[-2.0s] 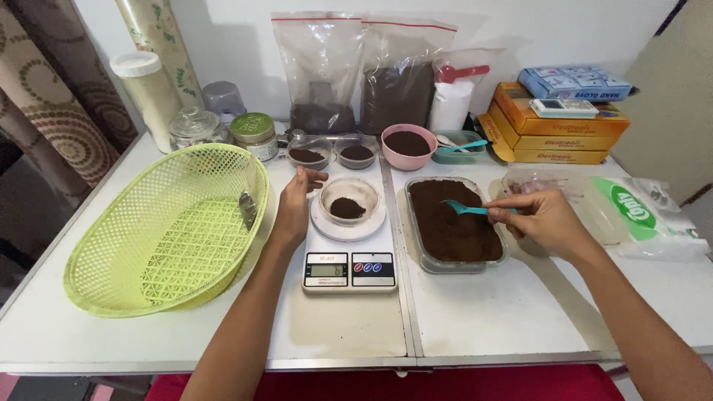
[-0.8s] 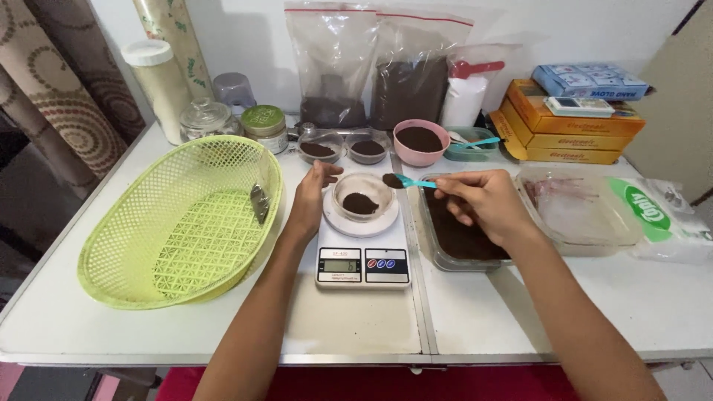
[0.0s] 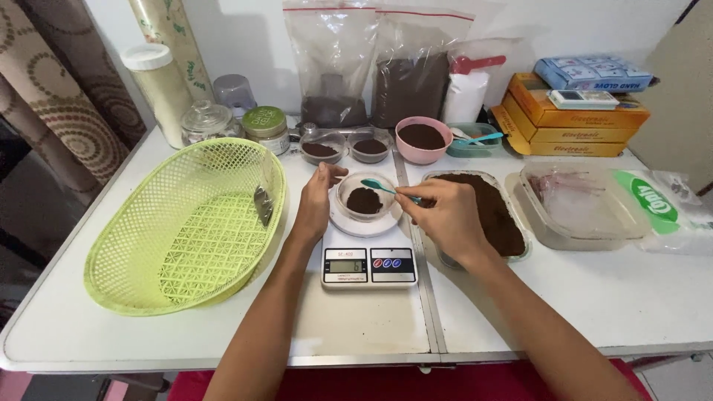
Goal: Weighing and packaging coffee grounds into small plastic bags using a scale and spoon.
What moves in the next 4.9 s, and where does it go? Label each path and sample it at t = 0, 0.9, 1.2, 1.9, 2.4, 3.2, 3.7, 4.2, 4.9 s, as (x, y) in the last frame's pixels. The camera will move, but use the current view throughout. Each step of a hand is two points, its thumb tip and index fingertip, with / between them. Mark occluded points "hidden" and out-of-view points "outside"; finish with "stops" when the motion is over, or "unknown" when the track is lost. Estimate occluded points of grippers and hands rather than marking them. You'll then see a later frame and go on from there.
turquoise plastic spoon: (391, 190) (540, 221) (515, 214) (507, 190) (510, 188) (450, 178) (401, 177) (390, 184) (526, 188)
left hand: (317, 163)/(346, 172) (319, 165)/(345, 174) (319, 165)/(345, 174) (319, 162)/(346, 173) (319, 162)/(345, 173) (322, 163)/(333, 163) (324, 164)/(327, 164) (323, 163)/(332, 166) (325, 166)/(336, 171)
right hand: (401, 195)/(397, 188) (549, 193)/(553, 207) (521, 192)/(526, 209) (520, 175)/(513, 184) (522, 173)/(518, 180) (474, 163)/(468, 171) (411, 164)/(408, 173) (396, 178)/(393, 185) (546, 187)/(541, 183)

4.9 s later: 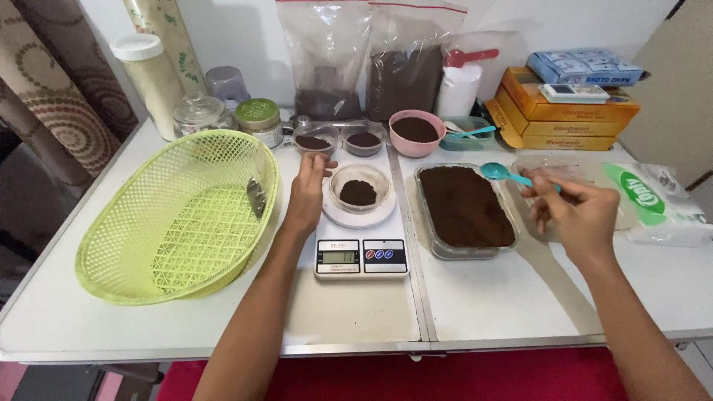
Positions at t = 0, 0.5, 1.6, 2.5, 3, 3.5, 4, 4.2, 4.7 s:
turquoise plastic spoon: (516, 178) (498, 209) (472, 191) (445, 164) (469, 171) (480, 196) (486, 211) (487, 210) (474, 190)
right hand: (535, 177)/(531, 174) (514, 214)/(509, 210) (498, 191)/(494, 194) (466, 165)/(462, 160) (490, 172)/(485, 165) (506, 197)/(500, 187) (513, 209)/(505, 212) (515, 209)/(505, 207) (500, 189)/(495, 194)

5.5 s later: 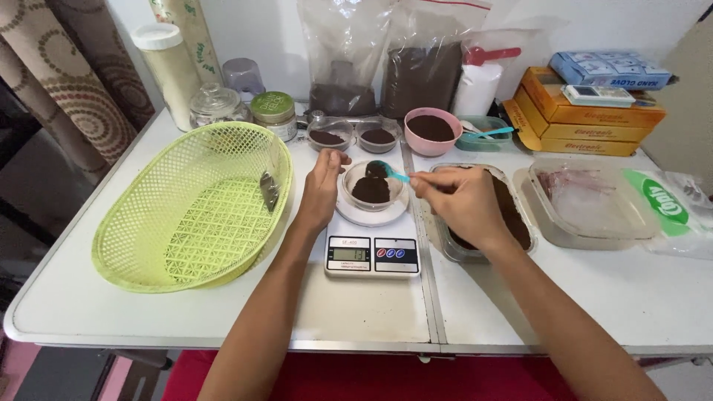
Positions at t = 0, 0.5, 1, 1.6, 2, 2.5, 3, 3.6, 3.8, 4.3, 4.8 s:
turquoise plastic spoon: (400, 177) (404, 175) (511, 159) (530, 179) (507, 193) (516, 195) stops
small clear zip bag: hidden hidden hidden hidden hidden (575, 201) (578, 204) (574, 201) (578, 201) (511, 151) (420, 185)
left hand: (331, 149)/(347, 157) (330, 148)/(346, 157) (334, 153)/(348, 162) (334, 153)/(349, 159) (339, 150)/(354, 154) (345, 149)/(361, 152) (342, 149)/(360, 152) (341, 151)/(361, 153) (343, 150)/(361, 152) (383, 157)/(385, 144) (427, 186)/(414, 142)
right hand: (414, 180)/(411, 175) (418, 182)/(416, 174) (533, 153)/(529, 163) (552, 156)/(543, 176) (510, 173)/(513, 179) (587, 202)/(600, 185) (596, 203)/(611, 191) (585, 207)/(596, 197) (598, 195)/(604, 186) (555, 145)/(565, 121) (448, 185)/(447, 162)

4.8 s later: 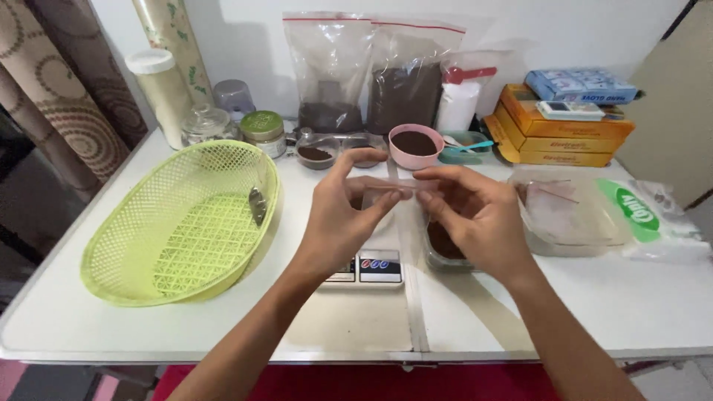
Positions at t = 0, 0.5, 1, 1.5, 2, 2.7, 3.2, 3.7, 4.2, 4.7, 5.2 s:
small clear zip bag: (396, 196) (400, 209) (394, 229) (399, 252) (396, 251) (411, 201) (415, 201) (415, 195) (408, 197) (419, 169) (417, 178)
left hand: (401, 197)/(388, 155) (410, 210)/(388, 169) (423, 256)/(427, 203) (425, 278)/(411, 251) (414, 280)/(409, 248) (386, 199)/(383, 178) (370, 176)/(359, 174) (365, 160)/(354, 164) (353, 162)/(345, 164) (352, 169)/(348, 179) (349, 206)/(344, 214)
right hand: (420, 195)/(418, 174) (415, 211)/(415, 198) (410, 231)/(410, 233) (407, 249)/(404, 263) (401, 251)/(395, 259) (442, 206)/(439, 183) (468, 193)/(446, 182) (439, 218)/(447, 203) (433, 214)/(442, 179) (450, 205)/(468, 168) (448, 208)/(458, 183)

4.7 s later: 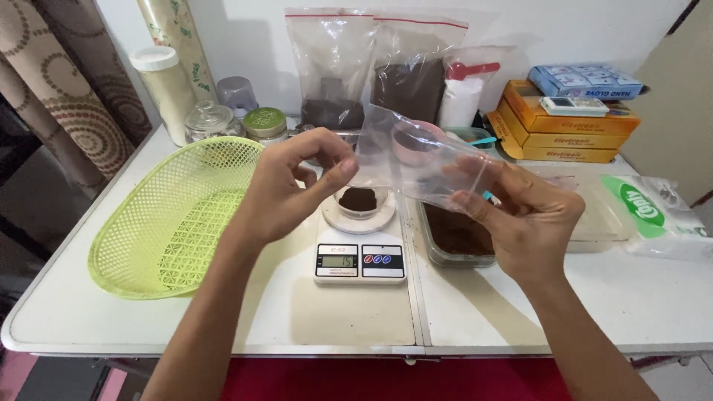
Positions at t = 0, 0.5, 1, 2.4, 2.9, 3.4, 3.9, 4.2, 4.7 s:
turquoise plastic spoon: (485, 197) (485, 197) (485, 197) (485, 197) (458, 193) (462, 181) (395, 167) (371, 175) (372, 178)
small clear zip bag: (421, 163) (419, 173) (394, 189) (339, 189) (317, 191) (312, 193) (313, 193) stops
left hand: (354, 164)/(349, 173) (351, 200)/(346, 208) (371, 197)/(343, 135) (364, 190)/(351, 181) (341, 188)/(328, 181) (334, 191)/(323, 184) (336, 191)/(326, 177) (337, 193)/(327, 187) (341, 195)/(326, 189)
right hand: (452, 199)/(469, 162) (450, 202)/(460, 177) (428, 210)/(435, 172) (497, 165)/(525, 173) (469, 183)/(470, 204) (488, 163)/(485, 178) (452, 142)/(441, 160) (395, 153)/(392, 176) (400, 160)/(392, 170)

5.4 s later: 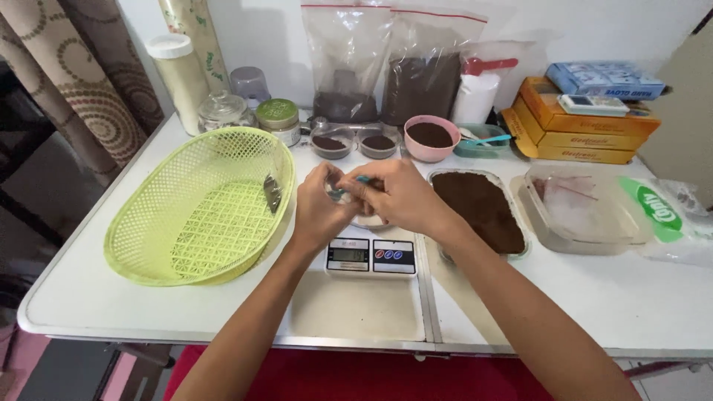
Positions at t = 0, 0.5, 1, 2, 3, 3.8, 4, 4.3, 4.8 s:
turquoise plastic spoon: (350, 186) (404, 172) (397, 181) (392, 165) (400, 182) (401, 160) (374, 170) (383, 169) (385, 194)
right hand: (345, 183)/(343, 193) (409, 156)/(407, 172) (409, 167)/(400, 174) (400, 150)/(393, 161) (395, 166)/(404, 180) (414, 141)/(409, 153) (381, 153)/(377, 166) (393, 152)/(387, 163) (391, 201)/(386, 193)

